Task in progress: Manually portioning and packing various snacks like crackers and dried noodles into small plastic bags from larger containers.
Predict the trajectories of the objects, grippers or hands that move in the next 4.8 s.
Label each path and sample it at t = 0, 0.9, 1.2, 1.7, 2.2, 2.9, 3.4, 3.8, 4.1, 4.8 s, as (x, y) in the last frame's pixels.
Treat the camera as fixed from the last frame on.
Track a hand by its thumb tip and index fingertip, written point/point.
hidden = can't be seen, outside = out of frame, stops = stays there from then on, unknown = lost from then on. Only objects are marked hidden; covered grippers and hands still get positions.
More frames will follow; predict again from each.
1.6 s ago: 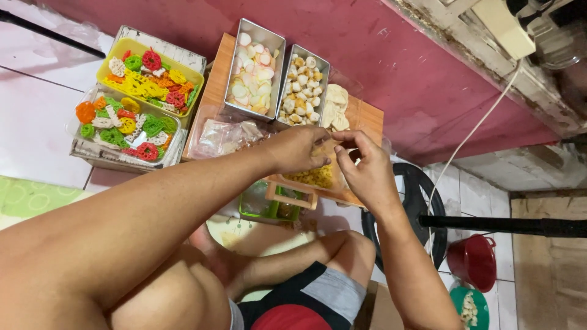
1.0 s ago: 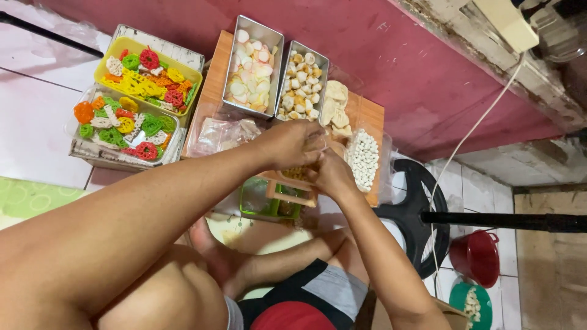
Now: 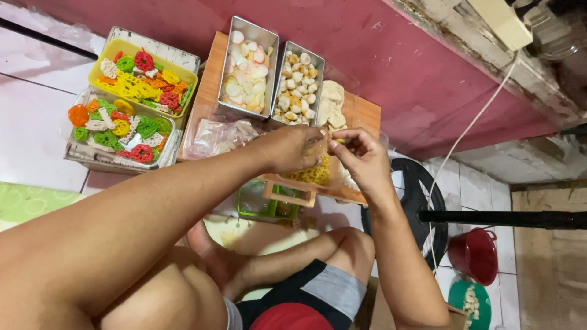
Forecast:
small clear bag of orange-brown snack: (320, 147) (320, 147) (321, 147) (317, 148) (312, 150) (282, 151) (250, 143) stops
left hand: (315, 163)/(319, 143) (317, 162)/(319, 144) (316, 163)/(319, 143) (316, 161)/(319, 145) (309, 142)/(312, 142) (269, 145)/(270, 145) (245, 111)/(248, 110) (240, 111)/(245, 113) (233, 124)/(238, 122) (193, 177)/(198, 170)
right hand: (332, 145)/(337, 134) (332, 148)/(335, 137) (325, 153)/(330, 138) (321, 155)/(320, 152) (325, 154)/(332, 138) (291, 155)/(292, 154) (234, 181)/(238, 179) (220, 181)/(221, 175) (245, 191)/(241, 184) (222, 197)/(220, 180)

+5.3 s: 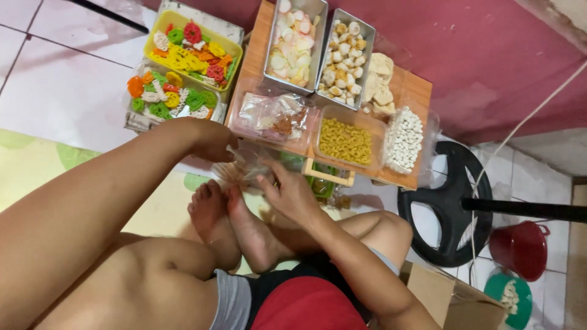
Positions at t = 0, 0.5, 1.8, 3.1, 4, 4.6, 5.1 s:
small clear plastic bag: hidden hidden hidden (317, 167) (327, 168) (348, 146) (352, 145)
left hand: (231, 154)/(232, 148) (237, 148)/(232, 151) (243, 152)/(226, 156) (316, 159)/(314, 156) (327, 154)/(323, 154) (352, 169)/(356, 131) (356, 166)/(362, 132)
right hand: (261, 183)/(261, 163) (327, 206)/(325, 201) (298, 172)/(302, 166) (330, 165)/(319, 166) (331, 168)/(333, 165) (359, 149)/(359, 149) (363, 147)/(361, 145)

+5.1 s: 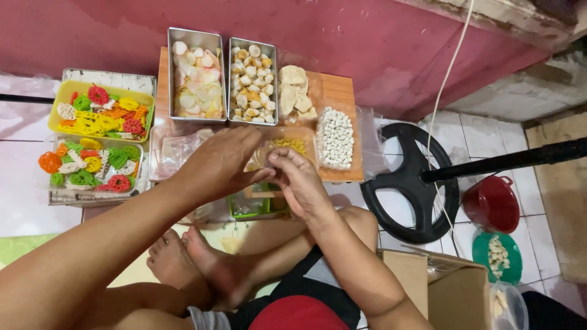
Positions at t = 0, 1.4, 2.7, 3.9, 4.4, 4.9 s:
small clear plastic bag: (261, 158) (260, 156) (253, 157) (249, 153) stops
left hand: (268, 176)/(265, 143) (266, 167)/(256, 142) (263, 171)/(250, 147) (257, 163)/(253, 144) stops
right hand: (274, 156)/(272, 155) (267, 151)/(269, 147) (260, 159)/(252, 152) (335, 152)/(333, 128) (336, 152)/(333, 135) (334, 153)/(331, 139)

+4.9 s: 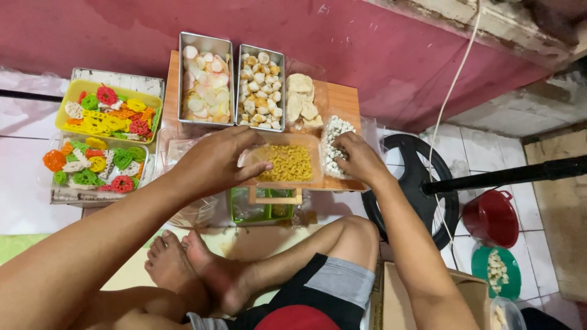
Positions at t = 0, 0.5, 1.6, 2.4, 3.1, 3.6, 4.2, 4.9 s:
pinch of small white snack pieces: hidden hidden (342, 136) (287, 147) (291, 142) (286, 141) (285, 140) hidden
right hand: (338, 162)/(335, 147) (340, 158)/(336, 147) (349, 137)/(341, 128) (279, 159)/(276, 143) (291, 150)/(282, 138) (289, 151)/(282, 139) (286, 147)/(278, 134) (279, 152)/(271, 138)

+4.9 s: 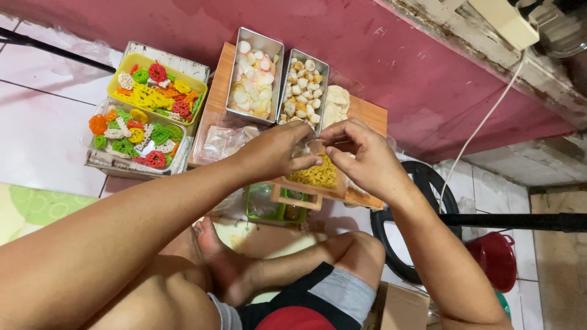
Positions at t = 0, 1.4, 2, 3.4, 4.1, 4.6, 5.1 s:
pinch of small white snack pieces: hidden hidden hidden (375, 156) (345, 151) (329, 147) (329, 146)
left hand: (315, 163)/(309, 143) (308, 146)/(302, 147) (299, 147)/(297, 143) (301, 150)/(297, 145) (303, 150)/(295, 151) (300, 152)/(298, 153) (298, 150)/(298, 153)
right hand: (331, 154)/(326, 139) (315, 158)/(312, 150) (364, 166)/(369, 141) (377, 152)/(374, 146) (336, 157)/(330, 146) (319, 158)/(314, 146) (321, 157)/(315, 144)

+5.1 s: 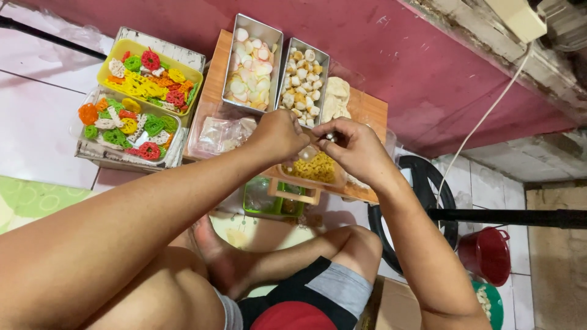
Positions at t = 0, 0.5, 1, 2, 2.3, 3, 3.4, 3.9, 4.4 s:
small clear plastic bag: (307, 150) (308, 146) (313, 145) (312, 125) (314, 126) stops
pinch of small white snack pieces: (330, 137) (335, 133) (334, 142) (338, 134) (337, 139) (339, 132) (340, 129) (333, 124) (329, 120)
left hand: (299, 141)/(299, 144) (299, 138)/(298, 141) (312, 131)/(303, 123) (310, 142)/(303, 124) (313, 142)/(303, 126) (315, 146)/(304, 123) (313, 143)/(304, 125) (316, 147)/(307, 127) (316, 146)/(309, 127)
right hand: (323, 148)/(316, 134) (330, 140)/(324, 127) (320, 144)/(322, 137) (344, 139)/(332, 125) (340, 133)/(332, 124) (326, 135)/(325, 130) (346, 133)/(336, 120) (336, 132)/(330, 115) (333, 133)/(329, 108)

